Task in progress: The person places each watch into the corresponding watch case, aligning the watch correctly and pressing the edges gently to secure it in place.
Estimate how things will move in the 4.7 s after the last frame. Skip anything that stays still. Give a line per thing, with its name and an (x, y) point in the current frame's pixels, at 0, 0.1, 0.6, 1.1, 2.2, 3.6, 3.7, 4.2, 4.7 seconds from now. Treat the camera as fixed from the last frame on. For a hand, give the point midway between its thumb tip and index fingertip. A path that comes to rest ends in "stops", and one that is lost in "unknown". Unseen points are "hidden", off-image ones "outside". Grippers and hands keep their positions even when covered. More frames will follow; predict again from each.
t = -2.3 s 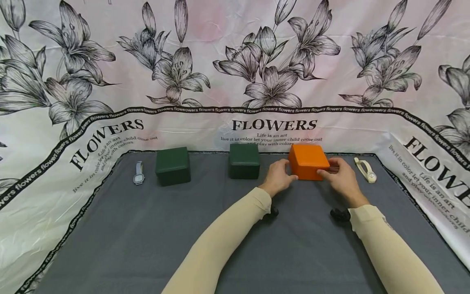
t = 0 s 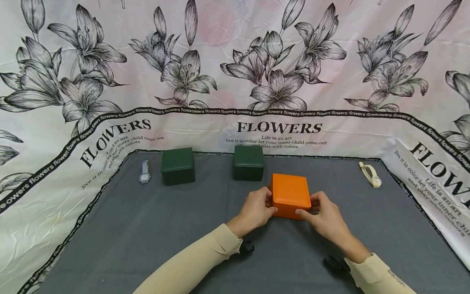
orange watch box: (290, 196) (286, 197) (269, 198) (258, 199) stops
left hand: (279, 203) (275, 204) (258, 207) (247, 209) (247, 210) (249, 206) stops
right hand: (305, 204) (301, 205) (283, 207) (272, 209) (274, 208) (272, 197) stops

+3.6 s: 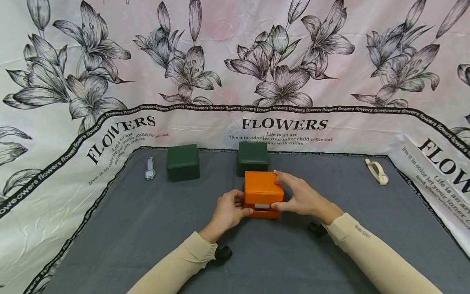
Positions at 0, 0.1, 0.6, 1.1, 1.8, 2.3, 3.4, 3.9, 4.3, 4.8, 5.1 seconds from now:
white watch cushion: (262, 207) (262, 207) (262, 207) (262, 207) (262, 207) (262, 207) (262, 207) (262, 207) (266, 198) stops
left hand: (254, 203) (253, 202) (254, 203) (252, 203) (254, 202) (254, 204) (256, 199) (265, 197) stops
right hand: (276, 194) (277, 195) (278, 197) (277, 196) (277, 175) (277, 159) (289, 172) (330, 176) (361, 170) (381, 171) (383, 176)

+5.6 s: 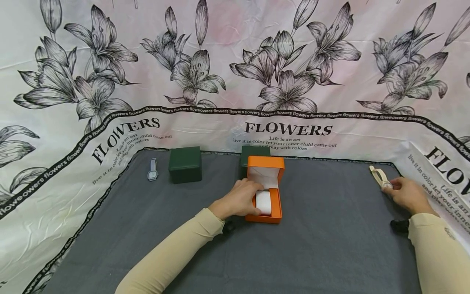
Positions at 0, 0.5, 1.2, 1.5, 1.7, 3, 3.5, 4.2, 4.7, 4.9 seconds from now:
cream wristwatch: (383, 180) (381, 180) (356, 179) (336, 185) (325, 187) (282, 193) (279, 197) stops
right hand: (389, 185) (382, 184) (359, 178) (338, 184) (329, 187) (291, 199) (287, 202) stops

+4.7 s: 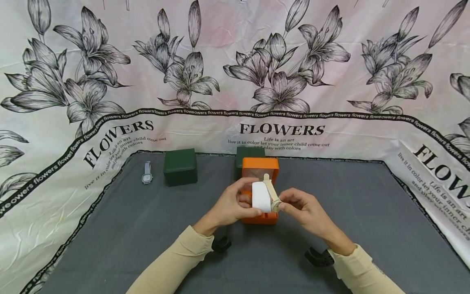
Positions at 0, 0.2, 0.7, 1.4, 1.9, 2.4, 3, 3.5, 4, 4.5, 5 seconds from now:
cream wristwatch: (272, 197) (273, 197) (272, 199) (274, 203) (271, 197) (271, 195) (269, 200) (270, 206) (270, 209) stops

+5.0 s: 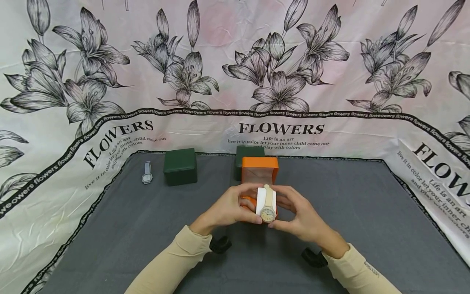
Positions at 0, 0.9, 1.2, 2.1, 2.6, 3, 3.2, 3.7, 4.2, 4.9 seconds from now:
cream wristwatch: (268, 209) (269, 208) (269, 208) (271, 210) (270, 205) (271, 203) (271, 203) (267, 200) (266, 201) (262, 200)

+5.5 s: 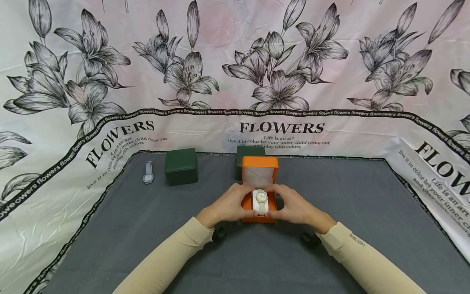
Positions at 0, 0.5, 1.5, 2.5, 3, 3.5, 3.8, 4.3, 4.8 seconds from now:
orange watch box: (260, 189) (260, 189) (260, 189) (259, 197) (259, 200) stops
cream wristwatch: (261, 199) (260, 197) (257, 209) (257, 209) (257, 209) (257, 209) (257, 209) hidden hidden
left hand: (264, 202) (262, 200) (251, 202) stops
right hand: (266, 202) (266, 201) (277, 163) (278, 176) (278, 193) (279, 205) (279, 208) (278, 211) (277, 206)

